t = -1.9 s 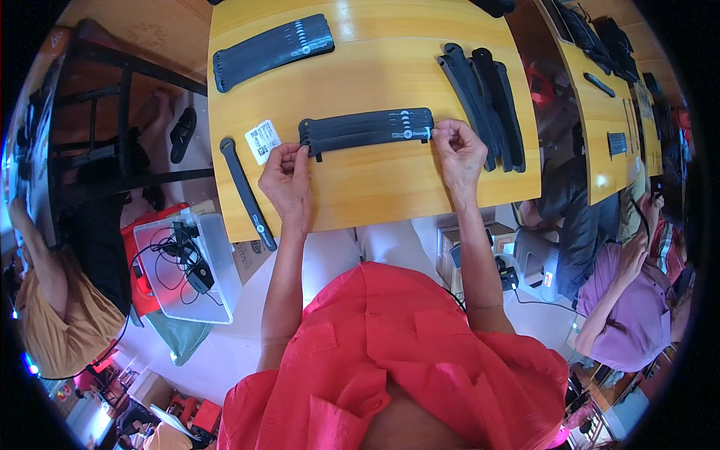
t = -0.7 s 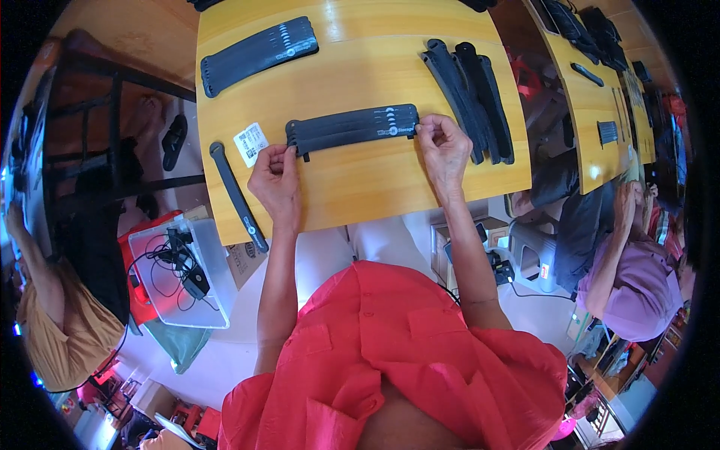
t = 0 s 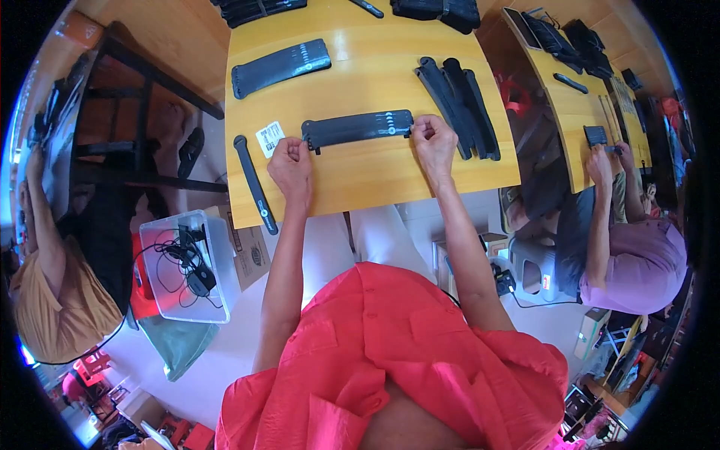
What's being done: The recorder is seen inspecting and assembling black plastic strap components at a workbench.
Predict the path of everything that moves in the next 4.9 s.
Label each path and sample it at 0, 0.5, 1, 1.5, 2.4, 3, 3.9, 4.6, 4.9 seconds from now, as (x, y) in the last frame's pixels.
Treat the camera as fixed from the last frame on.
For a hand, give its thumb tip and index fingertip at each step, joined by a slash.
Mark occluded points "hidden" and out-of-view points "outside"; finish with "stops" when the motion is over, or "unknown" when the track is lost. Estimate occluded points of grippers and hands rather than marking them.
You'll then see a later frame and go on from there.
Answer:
thin stack of black straps: (254, 184) (254, 184) (254, 184) (254, 184) (274, 190) (287, 178) (304, 162) (299, 159) (308, 171)
left hand: (302, 143)/(301, 144) (325, 153)/(312, 137) unknown

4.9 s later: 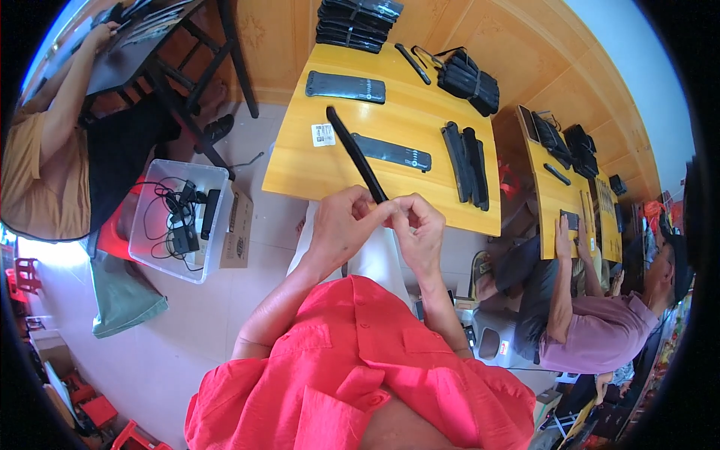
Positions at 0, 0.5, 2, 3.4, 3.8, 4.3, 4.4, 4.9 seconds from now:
black strap with white logo: hidden hidden (469, 194) (395, 212) (389, 195) (388, 169) stops
thin stack of black straps: (358, 157) (374, 159) (287, 161) stops
left hand: (385, 206)/(373, 208) (383, 223)/(369, 236) (278, 198)/(285, 205) (377, 214)/(375, 215) (353, 192)/(354, 195) (344, 160)/(344, 158) stops
right hand: (393, 207)/(391, 206) (396, 221)/(397, 220) (516, 213)/(516, 205) (427, 210)/(421, 205) (432, 205)/(429, 206) (430, 178)/(430, 178) stops

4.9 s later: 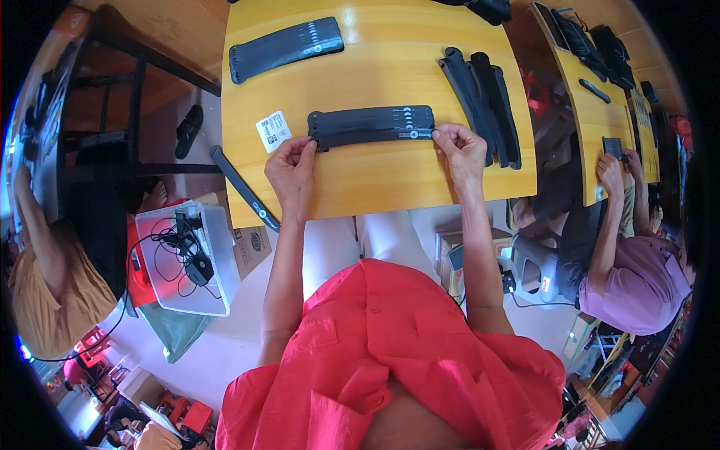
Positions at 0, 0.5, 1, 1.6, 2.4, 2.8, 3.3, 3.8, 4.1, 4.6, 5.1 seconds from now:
left hand: (312, 144)/(311, 141) (310, 144)/(308, 142) (310, 144)/(308, 143) (310, 144)/(308, 143) (310, 144)/(308, 143) (310, 143)/(308, 143) (311, 143)/(308, 143) (310, 142)/(306, 142) (307, 139)/(304, 139) (386, 155)/(361, 111) (367, 159)/(329, 119)
right hand: (433, 133)/(435, 129) (432, 133)/(433, 128) (433, 132)/(434, 129) (436, 132)/(439, 127) (435, 132)/(440, 130) (435, 133)/(439, 132) (435, 134)/(439, 133) (435, 130)/(439, 129) (436, 127)/(438, 129) (396, 142)/(412, 108) (389, 146)/(407, 106)

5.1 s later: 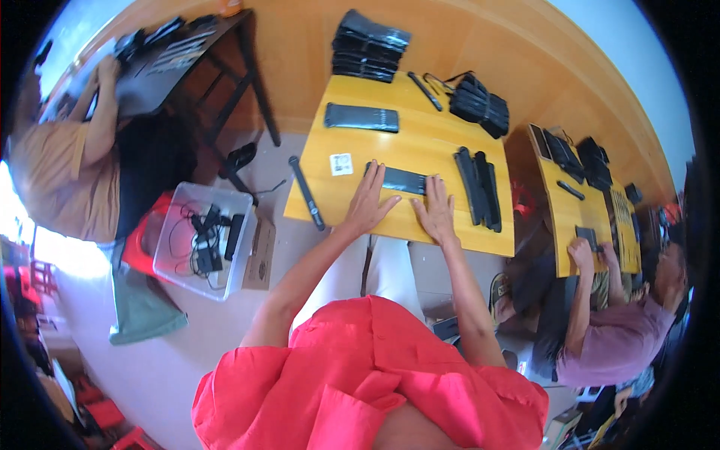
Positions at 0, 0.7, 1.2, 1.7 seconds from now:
thin stack of black straps: (306, 193) (308, 188) (335, 194) (364, 189)
left hand: (398, 200)/(382, 167) (306, 245)/(310, 240) (347, 220)/(354, 219) (384, 205)/(385, 207)
right hand: (412, 202)/(429, 179) (324, 219)/(328, 208) (359, 236)/(358, 225) (409, 234)/(405, 223)

